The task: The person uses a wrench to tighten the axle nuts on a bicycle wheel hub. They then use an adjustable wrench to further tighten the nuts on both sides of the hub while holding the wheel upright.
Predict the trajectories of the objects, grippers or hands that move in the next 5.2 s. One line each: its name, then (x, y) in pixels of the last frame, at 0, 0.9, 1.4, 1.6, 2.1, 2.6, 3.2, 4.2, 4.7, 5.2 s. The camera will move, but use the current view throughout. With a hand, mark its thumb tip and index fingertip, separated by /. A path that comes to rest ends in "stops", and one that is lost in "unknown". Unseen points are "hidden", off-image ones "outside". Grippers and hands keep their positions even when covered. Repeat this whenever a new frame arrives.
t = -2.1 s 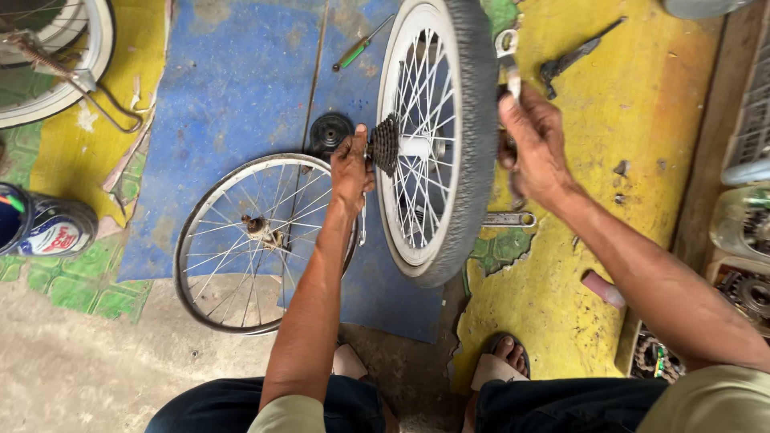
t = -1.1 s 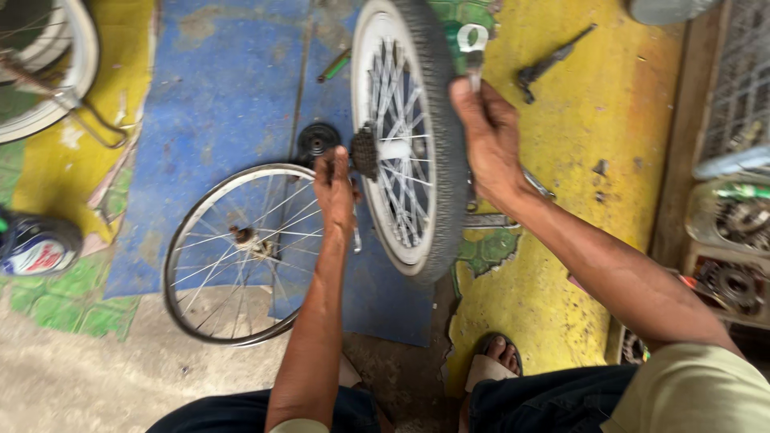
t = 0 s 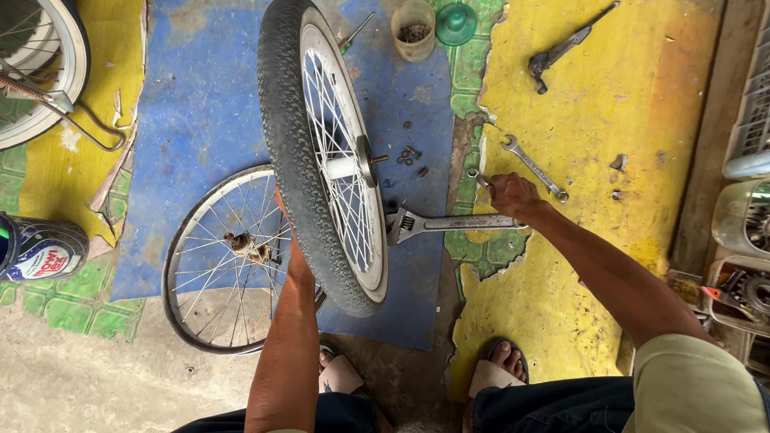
white bicycle wheel with grey tire: (325, 156) (326, 153) (328, 151) (330, 147) (329, 150) (321, 162) (334, 161) (343, 157) stops
large adjustable wrench: (450, 224) (467, 223) (440, 232) (446, 229) (460, 220) (461, 203) (455, 199) (470, 199) (464, 201) (457, 192)
left hand: (318, 196)/(322, 197) (322, 186)/(324, 186) (312, 156)/(311, 153) (311, 155)/(309, 148) (307, 157)/(309, 155) (316, 188)/(320, 181) (313, 155)/(315, 146) (302, 150)/(320, 160) stops
right hand: (488, 189)/(490, 191) (434, 233)/(430, 218) (447, 242)/(446, 227) (455, 245)/(451, 225) (439, 193)/(441, 213) (424, 189)/(426, 200) (421, 193)/(425, 196) (436, 191)/(459, 204) (429, 193)/(444, 205) (433, 189)/(439, 193)

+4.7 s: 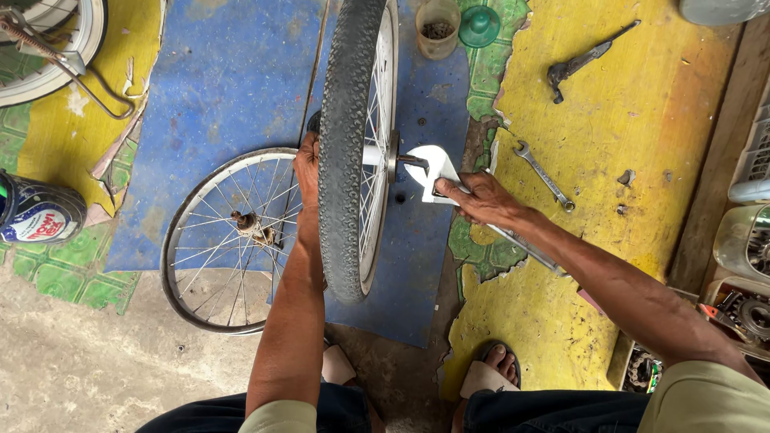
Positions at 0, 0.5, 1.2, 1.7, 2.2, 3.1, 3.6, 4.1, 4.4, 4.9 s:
white bicycle wheel with grey tire: (359, 147) (362, 145) (363, 147) (351, 145) (350, 148) (349, 143) (346, 144) (342, 144) (344, 142) (353, 140)
large adjustable wrench: (474, 202) (468, 193) (463, 189) (478, 185) (504, 214) (480, 246) stops
left hand: (317, 135)/(332, 149) (319, 133)/(336, 145) (321, 135)/(334, 145) (330, 141)/(336, 137) (327, 136)/(333, 141) (331, 143)/(327, 137) (328, 145)/(330, 145) (325, 152)/(328, 151) (324, 151)/(328, 151) (321, 133)/(336, 136)
right hand: (439, 191)/(452, 206) (443, 188)/(447, 193) (438, 190)/(446, 189) (442, 183)/(455, 178) (474, 213)/(478, 193) (400, 152)/(395, 162) (405, 159)/(400, 149) (395, 159)/(392, 150) (396, 153)/(392, 152) (399, 151)/(396, 153)

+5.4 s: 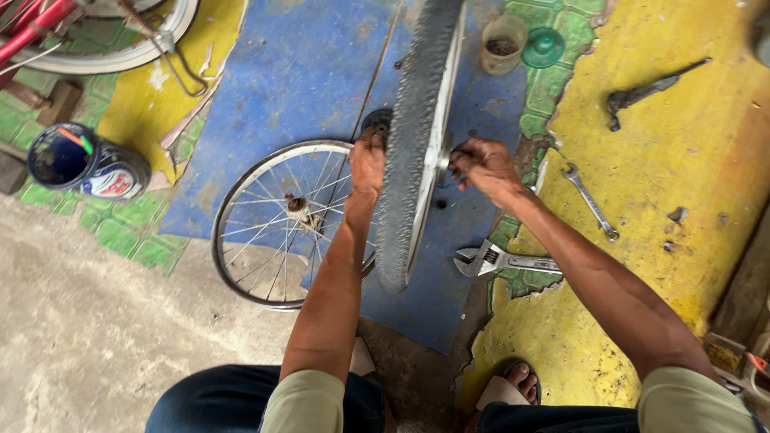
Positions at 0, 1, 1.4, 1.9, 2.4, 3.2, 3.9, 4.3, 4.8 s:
white bicycle wheel with grey tire: (419, 144) (408, 144) (412, 145) (407, 144) (402, 141) (401, 140) (409, 142) (408, 140) (421, 141)

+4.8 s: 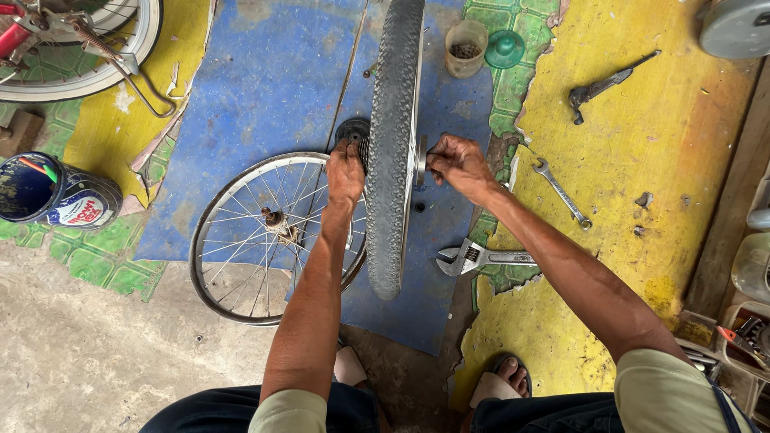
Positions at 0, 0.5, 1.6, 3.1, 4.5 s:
white bicycle wheel with grey tire: (395, 147) (380, 155) (375, 147) (391, 154) (369, 155)
large adjustable wrench: (498, 257) (498, 257) (515, 228) (503, 214) (496, 203)
left hand: (351, 140)/(352, 139) (348, 142)/(357, 145) (355, 143)/(359, 137) (351, 141)/(358, 150) (349, 175)/(357, 173)
right hand: (431, 159)/(432, 160) (459, 215)/(467, 211) (481, 200)/(488, 215) (469, 194)/(476, 214) (479, 213)/(484, 211)

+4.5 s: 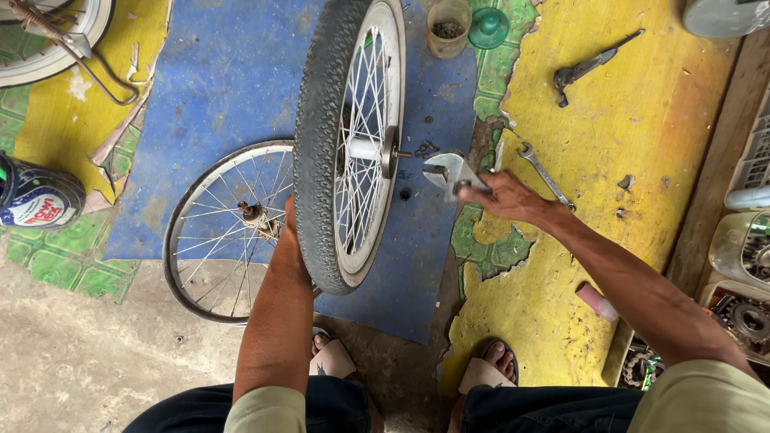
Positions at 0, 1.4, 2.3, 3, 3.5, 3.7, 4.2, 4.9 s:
white bicycle wheel with grey tire: (350, 142) (367, 137) (370, 139) (363, 136) (365, 139) (366, 139) (355, 139) (369, 136)
large adjustable wrench: (481, 189) (491, 238) stops
left hand: (329, 163)/(338, 161) (333, 121)/(345, 131) (333, 123)/(343, 129) (347, 135)/(353, 127) (346, 130)/(348, 129) (343, 129)/(348, 130) (336, 140)/(348, 136) (334, 121)/(348, 129)
right hand: (464, 199)/(469, 196) (411, 156)/(413, 157) (413, 147)/(414, 166) (415, 157)/(415, 153) (411, 146)/(409, 151) (411, 150)/(412, 150) (409, 160)/(404, 157) (413, 151)/(415, 151)

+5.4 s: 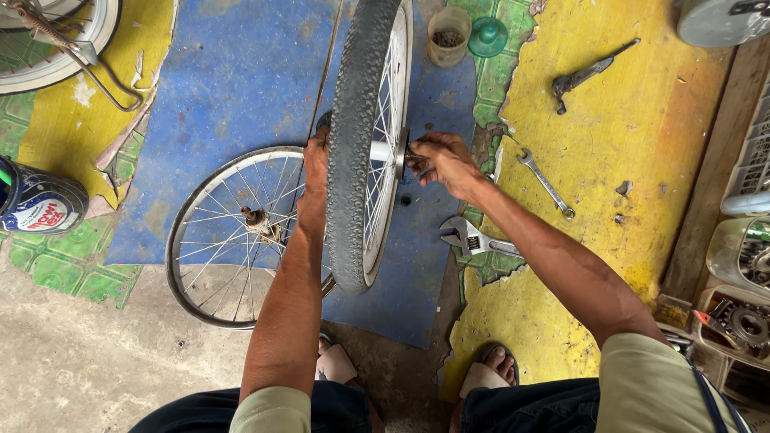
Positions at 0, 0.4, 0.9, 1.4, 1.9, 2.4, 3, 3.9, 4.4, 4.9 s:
white bicycle wheel with grey tire: (367, 144) (382, 131) (384, 122) (374, 133) (381, 125) (383, 122) (384, 125) (384, 128) (384, 129) (368, 134)
large adjustable wrench: (491, 244) (491, 244) (491, 244) (491, 244) (518, 243) (508, 165) (493, 170) (495, 171) (492, 172) (495, 156)
left hand: (338, 129)/(349, 133) (337, 119)/(339, 124) (339, 116)/(343, 120) (333, 124)/(338, 125) (337, 123)/(342, 125) (341, 116)/(342, 117) (343, 112)/(347, 114) (342, 112)/(346, 119) (345, 116)/(348, 117) (338, 121)/(341, 122)
right hand: (415, 151)/(411, 149) (417, 129)/(421, 129) (420, 126)/(420, 129) (498, 258)/(496, 235) (486, 250)/(487, 240) (475, 165)/(487, 166) (460, 172)/(474, 155) (455, 175)/(473, 169) (461, 172)/(472, 170) (480, 165)/(461, 125)

